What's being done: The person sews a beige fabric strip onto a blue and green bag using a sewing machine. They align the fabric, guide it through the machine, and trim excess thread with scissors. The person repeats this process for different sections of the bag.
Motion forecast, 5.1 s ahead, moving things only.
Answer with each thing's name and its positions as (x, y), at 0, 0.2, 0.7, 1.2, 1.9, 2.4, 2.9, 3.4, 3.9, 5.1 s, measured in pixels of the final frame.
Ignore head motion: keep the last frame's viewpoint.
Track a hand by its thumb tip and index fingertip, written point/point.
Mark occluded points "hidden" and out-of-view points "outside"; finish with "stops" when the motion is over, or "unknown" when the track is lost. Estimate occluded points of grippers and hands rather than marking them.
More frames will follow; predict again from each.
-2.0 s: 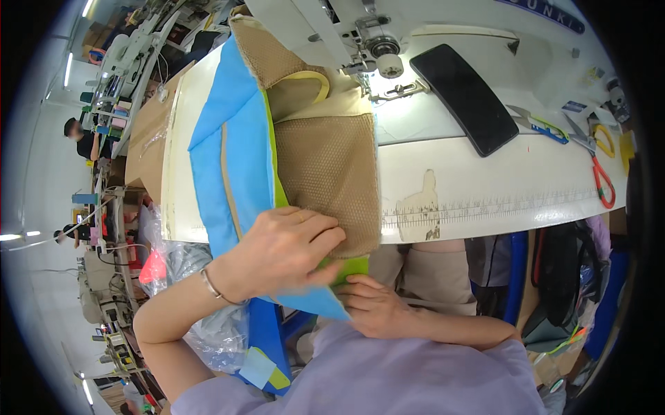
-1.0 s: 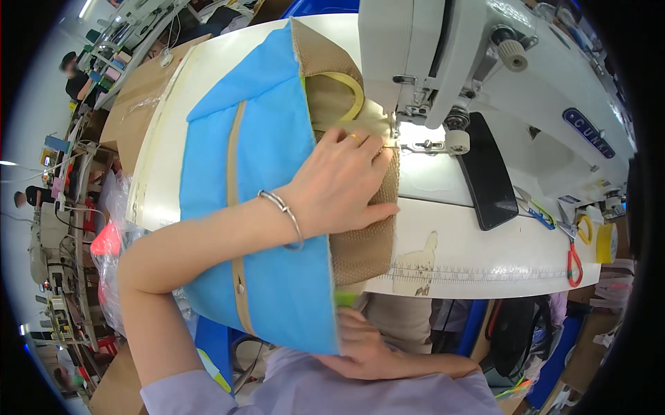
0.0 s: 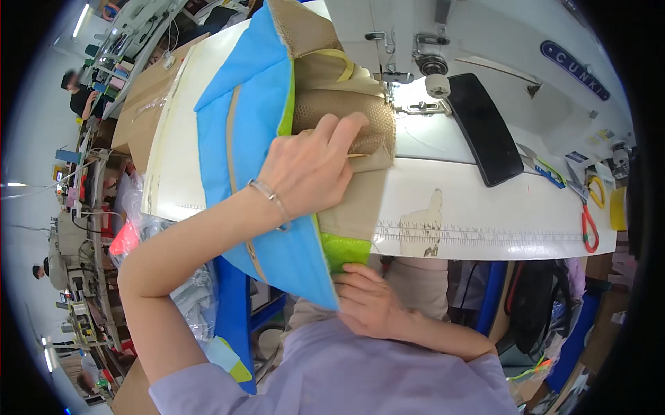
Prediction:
blue and green bag with beige mesh pockets: (286, 150) (286, 150) (290, 164) (295, 157) (293, 137) (295, 119) (309, 139) (306, 149) (308, 142) (301, 131)
left hand: (336, 163)/(361, 126) (334, 211)/(368, 189) (345, 242)/(368, 222) (355, 241)/(375, 221) (366, 189)/(385, 164) (371, 148)/(389, 128) (352, 128)/(367, 115) (359, 141)/(378, 124) (350, 137)/(372, 124) (356, 159)/(376, 134)
right hand: (337, 308)/(328, 296) (335, 315)/(326, 302) (349, 320)/(343, 309) (357, 321)/(350, 309) (373, 279)/(373, 260) (394, 245)/(386, 224) (385, 228)/(378, 212) (386, 228)/(380, 209) (391, 232)/(378, 212) (392, 229)/(384, 210)

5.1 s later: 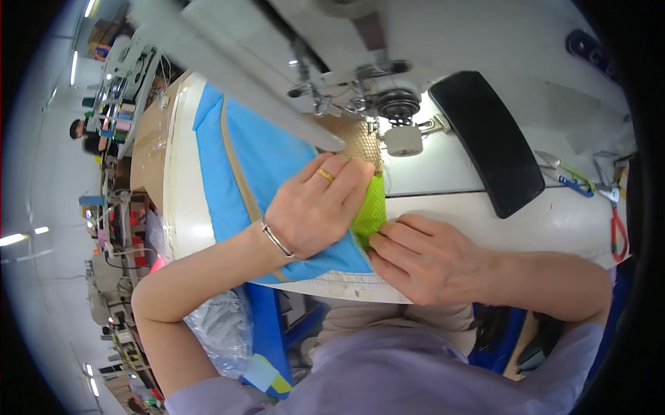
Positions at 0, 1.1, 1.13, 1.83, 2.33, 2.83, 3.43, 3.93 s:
blue and green bag with beige mesh pockets: (283, 182) (273, 142) (274, 142) (272, 137) (273, 132) (278, 133) (278, 128) (265, 140)
left hand: (349, 198)/(366, 168) (349, 166)/(372, 142) (349, 165)/(372, 142) (348, 155)/(372, 145) (356, 149)/(370, 150) (360, 145)/(370, 148) (371, 145)/(376, 147) (342, 176)/(349, 177)
right hand: (394, 269)/(383, 251) (392, 239)/(380, 215) (392, 239)/(380, 214) (393, 239)/(377, 201) (448, 103)/(452, 85) (453, 88)/(457, 76) (457, 120)/(456, 123) (474, 140)/(471, 147)

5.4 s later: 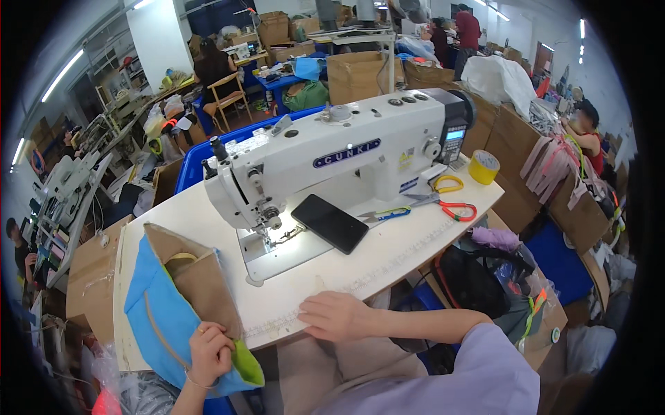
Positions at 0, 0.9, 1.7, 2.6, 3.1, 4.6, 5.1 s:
blue and green bag with beige mesh pockets: (182, 309) (165, 299) (165, 302) (165, 299) (165, 298) (159, 283) (159, 286)
left hand: (226, 347)/(228, 349) (203, 297)/(205, 299) (203, 296)/(207, 299) (206, 295)/(209, 297) (205, 299)/(207, 300) stops

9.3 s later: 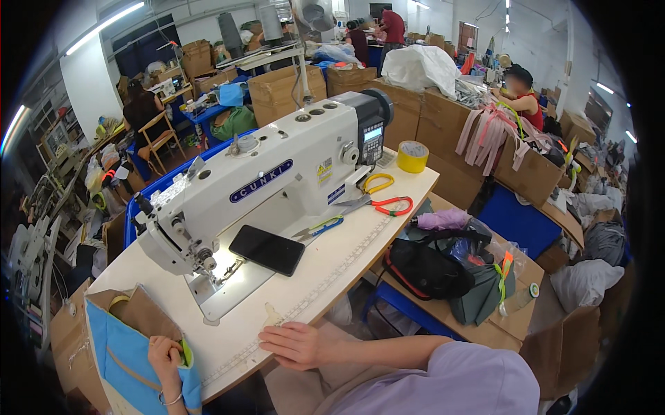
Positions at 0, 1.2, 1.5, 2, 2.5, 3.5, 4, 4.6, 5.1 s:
blue and green bag with beige mesh pockets: (137, 352) (138, 357) (139, 352) (132, 335) (146, 356) outside (179, 375) (113, 409) (192, 369)
left hand: (174, 350)/(177, 352) (172, 346)/(174, 349) (167, 346)/(170, 348) (176, 346)/(178, 343) (159, 386)/(158, 368) unknown
right hand: (279, 355)/(263, 342) (276, 356)/(259, 342) (273, 355)/(254, 341) (279, 359)/(262, 344) (291, 350)/(272, 338) outside/(151, 388) (151, 366)/(139, 334) outside (261, 392)/(259, 389)

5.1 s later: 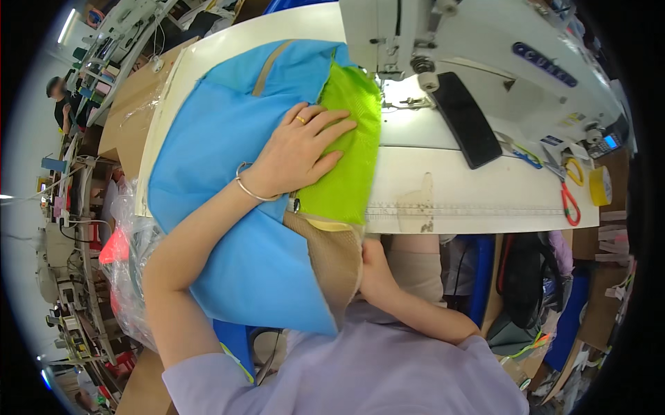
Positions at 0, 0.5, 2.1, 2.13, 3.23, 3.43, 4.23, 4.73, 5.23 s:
blue and green bag with beige mesh pockets: (270, 182) (260, 188) (288, 142) (287, 142) (278, 130) (277, 130) (277, 144) (287, 138) (288, 136)
left hand: (332, 154)/(351, 125) (313, 152)/(331, 121) (351, 99)/(352, 96) (347, 103)/(352, 99) (284, 168)/(297, 130) (279, 151)/(284, 114) (295, 132)/(293, 116) (363, 131)/(365, 130) (373, 139)/(377, 125)
right hand: (328, 254)/(325, 247) (344, 253)/(331, 265) (347, 248)/(334, 263) (346, 250)/(336, 262) (383, 138)/(378, 147) (371, 170)/(366, 157) (377, 152)/(379, 154) (386, 147)/(377, 137) (394, 143)/(382, 122)

